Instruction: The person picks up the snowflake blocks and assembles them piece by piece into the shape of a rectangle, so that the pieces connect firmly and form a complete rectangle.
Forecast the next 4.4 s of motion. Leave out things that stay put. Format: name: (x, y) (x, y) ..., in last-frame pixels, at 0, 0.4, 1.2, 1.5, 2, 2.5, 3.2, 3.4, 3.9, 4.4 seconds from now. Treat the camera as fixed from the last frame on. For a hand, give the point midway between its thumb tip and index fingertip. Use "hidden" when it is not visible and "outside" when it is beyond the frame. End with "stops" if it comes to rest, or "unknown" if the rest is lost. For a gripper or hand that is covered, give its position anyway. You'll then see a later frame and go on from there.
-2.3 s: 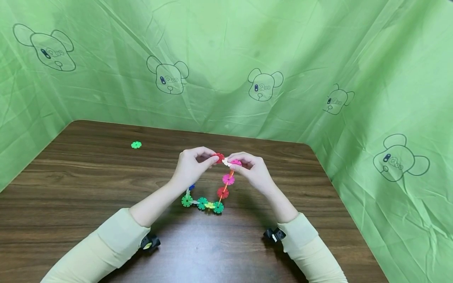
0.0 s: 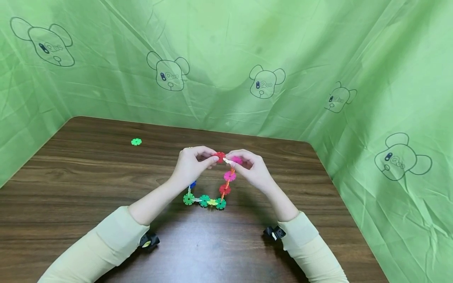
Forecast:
green snowflake block: (136, 141) (136, 141) (136, 141) (136, 141) (136, 141) (135, 143) (134, 148) (138, 143) (161, 140) (186, 141)
left hand: (217, 158) (218, 158) (185, 136) (161, 126) (141, 136) (134, 142) (133, 147) (136, 142) (158, 136) (182, 138)

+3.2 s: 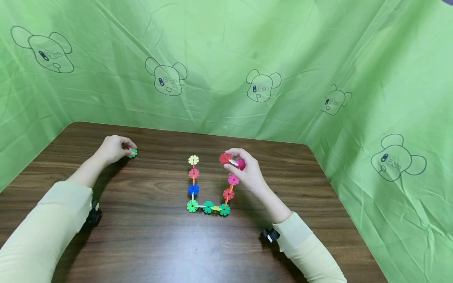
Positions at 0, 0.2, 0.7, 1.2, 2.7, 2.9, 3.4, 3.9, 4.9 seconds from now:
multicolored snowflake block frame: (213, 186) (214, 186) (214, 186) (214, 186) (214, 187) (214, 187) (217, 192) (212, 199) (211, 197)
green snowflake block: (132, 153) (136, 148) (159, 145) (183, 145) (214, 157) (214, 157) (215, 160) (219, 164) (219, 163)
left hand: (132, 151) (135, 146) (156, 140) (180, 142) (213, 157) (214, 157) (215, 160) (217, 164) (194, 157)
right hand: (224, 160) (225, 160) (224, 161) (223, 160) (221, 162) (221, 163) (218, 163) (218, 168) (220, 167)

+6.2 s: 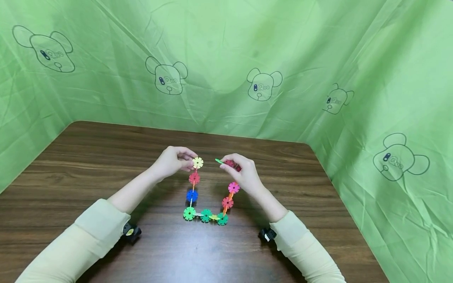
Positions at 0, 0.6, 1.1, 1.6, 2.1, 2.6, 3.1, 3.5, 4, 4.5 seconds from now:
multicolored snowflake block frame: (212, 193) (210, 189) (210, 189) (209, 188) (208, 187) (211, 177) (212, 170) (207, 170) (203, 171) (202, 171)
red snowflake block: (229, 164) (226, 164) (225, 165) (225, 165) (225, 163) (234, 157) (236, 156) (229, 165) (224, 170) (222, 170)
green snowflake block: (219, 161) (216, 162) (214, 164) (213, 164) (214, 160) (224, 154) (229, 152) (229, 158) (224, 163) (222, 164)
left hand: (193, 162) (199, 156) (203, 158) (204, 157) (205, 155) (190, 169) (182, 171) (179, 159) (180, 153) (180, 154)
right hand: (220, 165) (216, 166) (215, 167) (214, 168) (214, 165) (224, 156) (227, 155) (228, 163) (226, 168) (224, 169)

